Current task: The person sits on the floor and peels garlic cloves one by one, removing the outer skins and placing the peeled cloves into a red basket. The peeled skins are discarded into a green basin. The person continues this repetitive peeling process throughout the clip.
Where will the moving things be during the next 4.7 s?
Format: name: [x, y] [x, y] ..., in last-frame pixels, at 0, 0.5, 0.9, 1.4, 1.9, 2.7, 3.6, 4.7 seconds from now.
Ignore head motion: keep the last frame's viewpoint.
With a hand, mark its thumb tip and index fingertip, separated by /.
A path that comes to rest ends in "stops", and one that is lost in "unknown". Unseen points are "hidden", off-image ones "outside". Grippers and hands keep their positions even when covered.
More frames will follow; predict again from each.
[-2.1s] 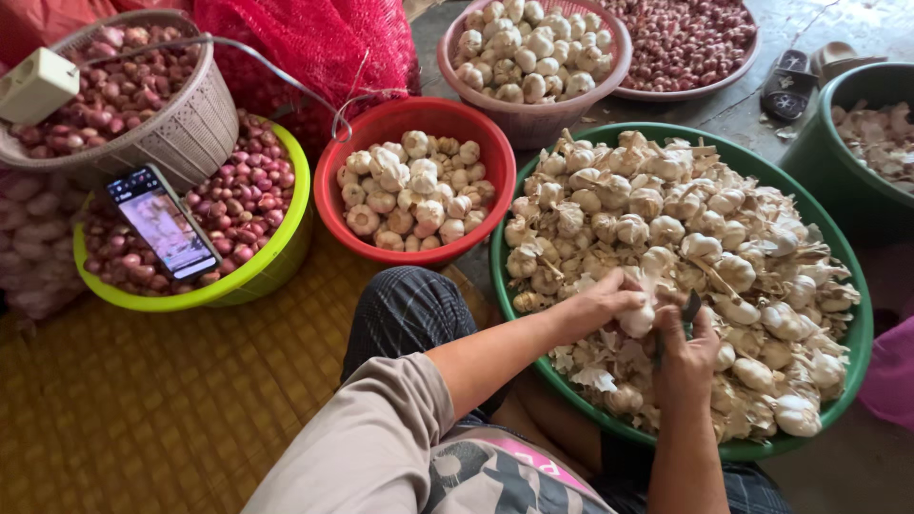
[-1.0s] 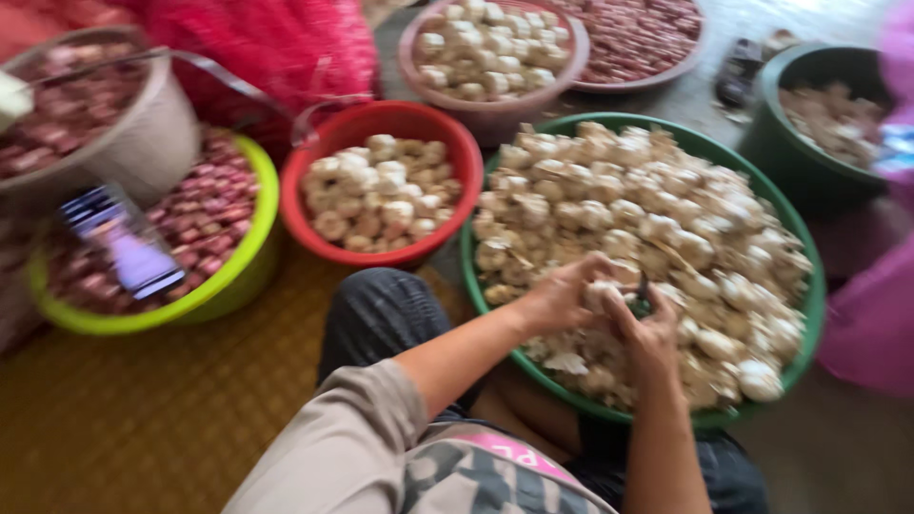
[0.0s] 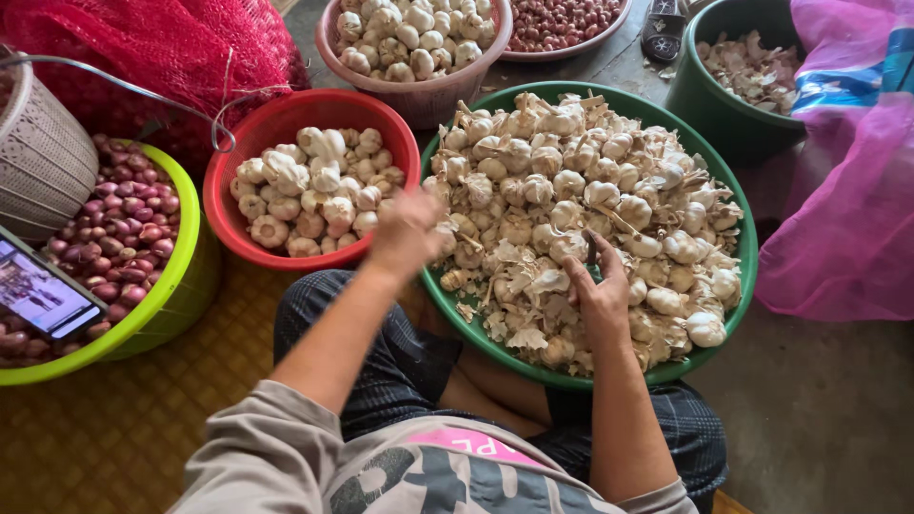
small knife with dark green handle: [593, 263] [571, 274] [562, 284] [565, 279] [569, 283] [576, 297] [584, 206] [558, 270]
small garlic clove: hidden [498, 260] [526, 281] [528, 277] [525, 277] [546, 293] [494, 235] [525, 279]
left hand: [437, 228]/[440, 220] [491, 279]/[494, 258] [526, 292]/[524, 273] [524, 289]/[527, 271] [520, 280]/[519, 278] [533, 287]/[536, 295] [495, 233]/[499, 236] [522, 271]/[523, 279]
right hand: [569, 260]/[585, 235] [543, 276]/[550, 254] [543, 280]/[537, 267] [536, 284]/[537, 271] [536, 290]/[544, 266] [556, 299]/[551, 281] [546, 207]/[550, 201] [535, 286]/[536, 279]

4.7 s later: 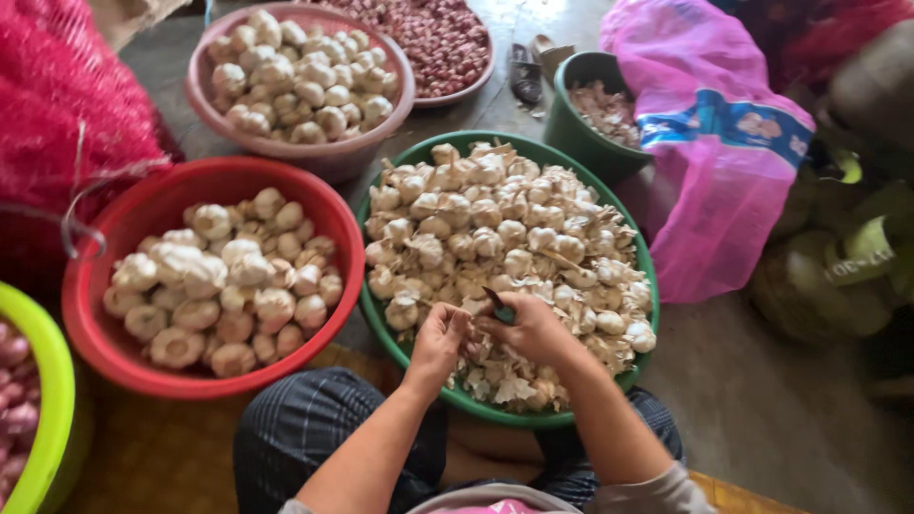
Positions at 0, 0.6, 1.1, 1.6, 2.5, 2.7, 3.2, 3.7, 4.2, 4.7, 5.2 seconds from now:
small knife with dark green handle: [498, 306] [551, 313] [542, 321] [497, 331] hidden hidden [504, 326] [508, 311] [508, 324] [508, 315] [508, 323]
pinkish white garlic bulb: hidden hidden hidden [471, 322] [479, 327] [496, 339] [467, 326] [473, 334] [478, 322] [476, 328] [471, 317]
left hand: [462, 313]/[463, 320] [475, 354]/[482, 335] [472, 318]/[469, 313] [470, 318]/[476, 312] [484, 325]/[480, 316] [503, 348]/[495, 326] [464, 313]/[470, 309] [478, 323]/[471, 317] [477, 316]/[481, 310] [486, 323]/[473, 311] [461, 307]/[474, 311]
right hand: [481, 326]/[479, 319] [531, 319]/[530, 302] [517, 337]/[516, 312] [485, 334]/[487, 318] [499, 324]/[495, 308] [505, 301]/[495, 292] [479, 334]/[484, 318] [484, 317]/[487, 315] [480, 329]/[484, 318] [483, 318]/[483, 314] [479, 332]/[494, 320]

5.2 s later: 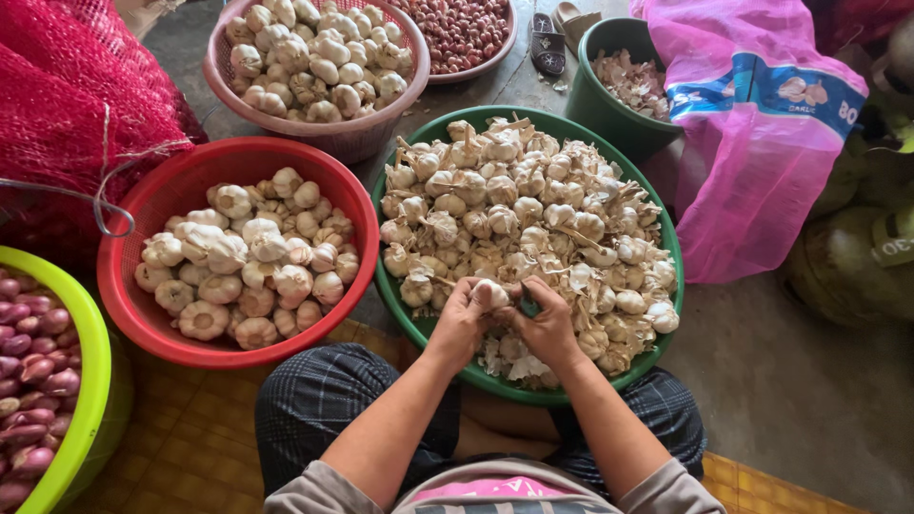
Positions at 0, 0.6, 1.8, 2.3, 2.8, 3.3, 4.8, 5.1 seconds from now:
small knife with dark green handle: [526, 303] [534, 291] hidden hidden hidden [545, 284] [538, 290] [522, 307]
pinkish white garlic bulb: [488, 296] [473, 294] [220, 328] stops
white garlic bulb: hidden hidden [480, 297] [479, 299] [491, 312] [473, 286] [489, 303] [490, 323]
left hand: [478, 286]/[492, 290] [485, 284]/[480, 279] [473, 285]/[480, 286] [478, 295]/[480, 290] [494, 304]/[489, 302] [473, 285]/[479, 268] [466, 287]/[486, 290] [490, 297]/[498, 304]
right hand: [496, 311]/[511, 299] [515, 296]/[516, 276] [492, 307]/[497, 295] [513, 305]/[497, 290] [509, 303]/[503, 301] [527, 294]/[527, 267] [514, 289]/[514, 280] [496, 308]/[499, 301]

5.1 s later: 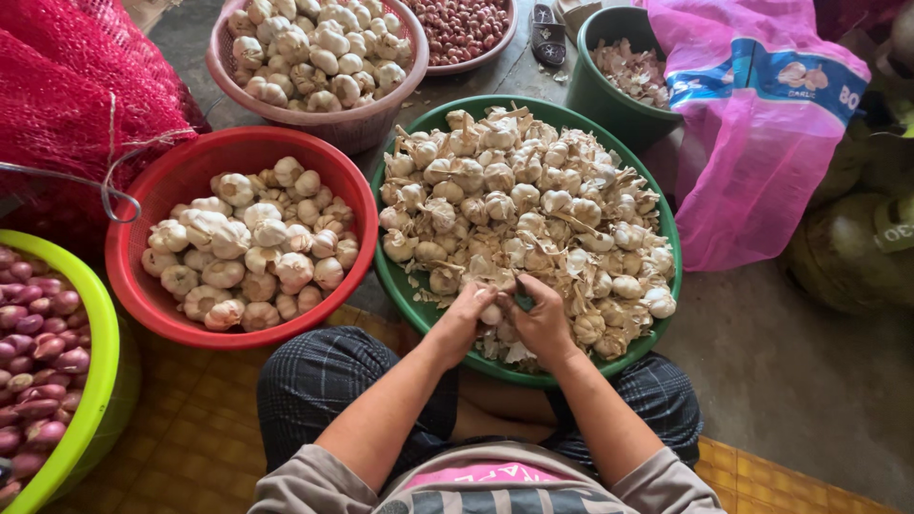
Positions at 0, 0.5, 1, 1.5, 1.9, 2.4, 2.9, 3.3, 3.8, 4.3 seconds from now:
small knife with dark green handle: [521, 296] [521, 299] [526, 299] [531, 299] [535, 299] [552, 291] [542, 284] [542, 270] [537, 271] hidden
white garlic bulb: [490, 311] [487, 309] [482, 296] [483, 299] [489, 297] [441, 279] hidden hidden hidden hidden
white garlic bulb: hidden hidden hidden hidden hidden hidden hidden [451, 264] [490, 287] [486, 287]
left hand: [490, 286]/[499, 294] [481, 285]/[489, 291] [469, 283]/[474, 274] [474, 283]/[474, 281] [473, 282]/[483, 281] [428, 260]/[432, 250] [449, 270]/[455, 258] [458, 273]/[444, 246] [489, 274]/[497, 276] [476, 273]/[491, 284]
right hand: [495, 296]/[499, 289] [499, 295]/[508, 288] [503, 313]/[499, 292] [500, 298]/[503, 295] [515, 302]/[517, 277] [528, 282]/[532, 285] [525, 279]/[521, 283] [523, 278]/[517, 269] [512, 278]/[512, 279] [504, 292]/[498, 271]

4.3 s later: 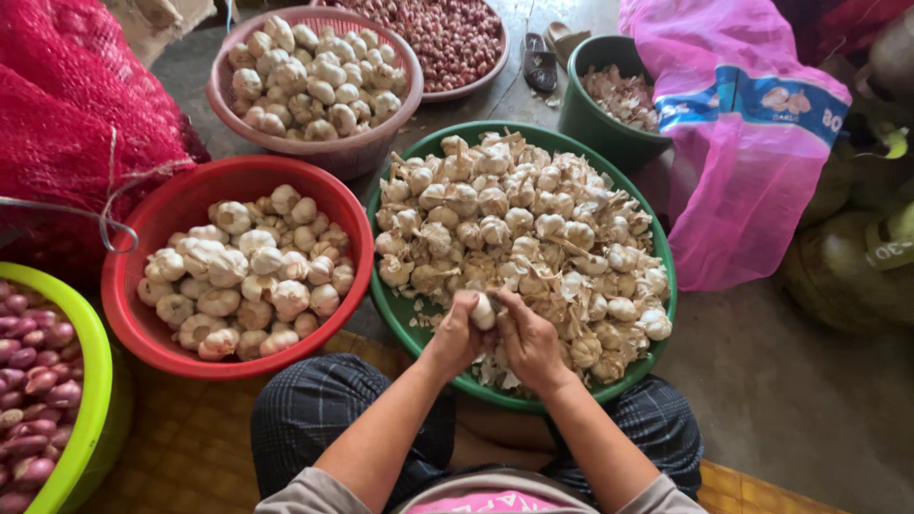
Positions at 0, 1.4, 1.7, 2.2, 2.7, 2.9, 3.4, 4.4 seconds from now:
small knife with dark green handle: hidden [504, 312] [528, 302] [515, 310] [543, 298] [522, 309] [539, 299] [535, 319]
white garlic bulb: [483, 310] [483, 326] [492, 320] [487, 326] [489, 315] [483, 320] [502, 328] [501, 333]
left hand: [473, 296]/[487, 306] [482, 299]/[480, 310] [470, 295]/[483, 300] [486, 300]/[487, 312] [478, 305]/[489, 308] [489, 302]/[489, 313] [517, 346]/[496, 315] [511, 353]/[515, 318]
right hand: [500, 315]/[494, 293] [485, 318]/[492, 309] [505, 304]/[505, 300] [492, 317]/[496, 310] [519, 304]/[517, 293] [498, 312]/[498, 309] [518, 300]/[519, 296] [518, 319]/[515, 315]

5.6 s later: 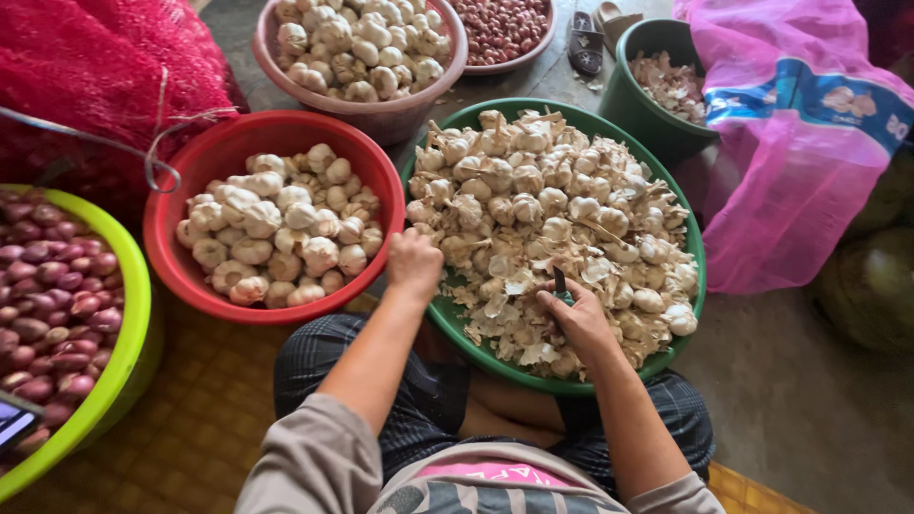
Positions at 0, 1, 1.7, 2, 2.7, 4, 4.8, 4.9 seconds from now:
small knife with dark green handle: [561, 288] [552, 296] [566, 276] [566, 265] hidden [552, 293] [550, 297] [554, 291]
left hand: [431, 251]/[430, 252] [466, 251]/[471, 244] [509, 288]/[517, 277] [524, 302]/[520, 288] [521, 308]/[508, 289] [506, 281]/[515, 283] [527, 323]/[510, 279] [529, 328]/[510, 282]
right hand: [541, 295]/[541, 291] [532, 303]/[532, 297] [540, 274]/[545, 279] [549, 263]/[552, 261] [528, 293]/[522, 296] [525, 298]/[528, 287] [525, 306]/[527, 295] [523, 295]/[526, 293]

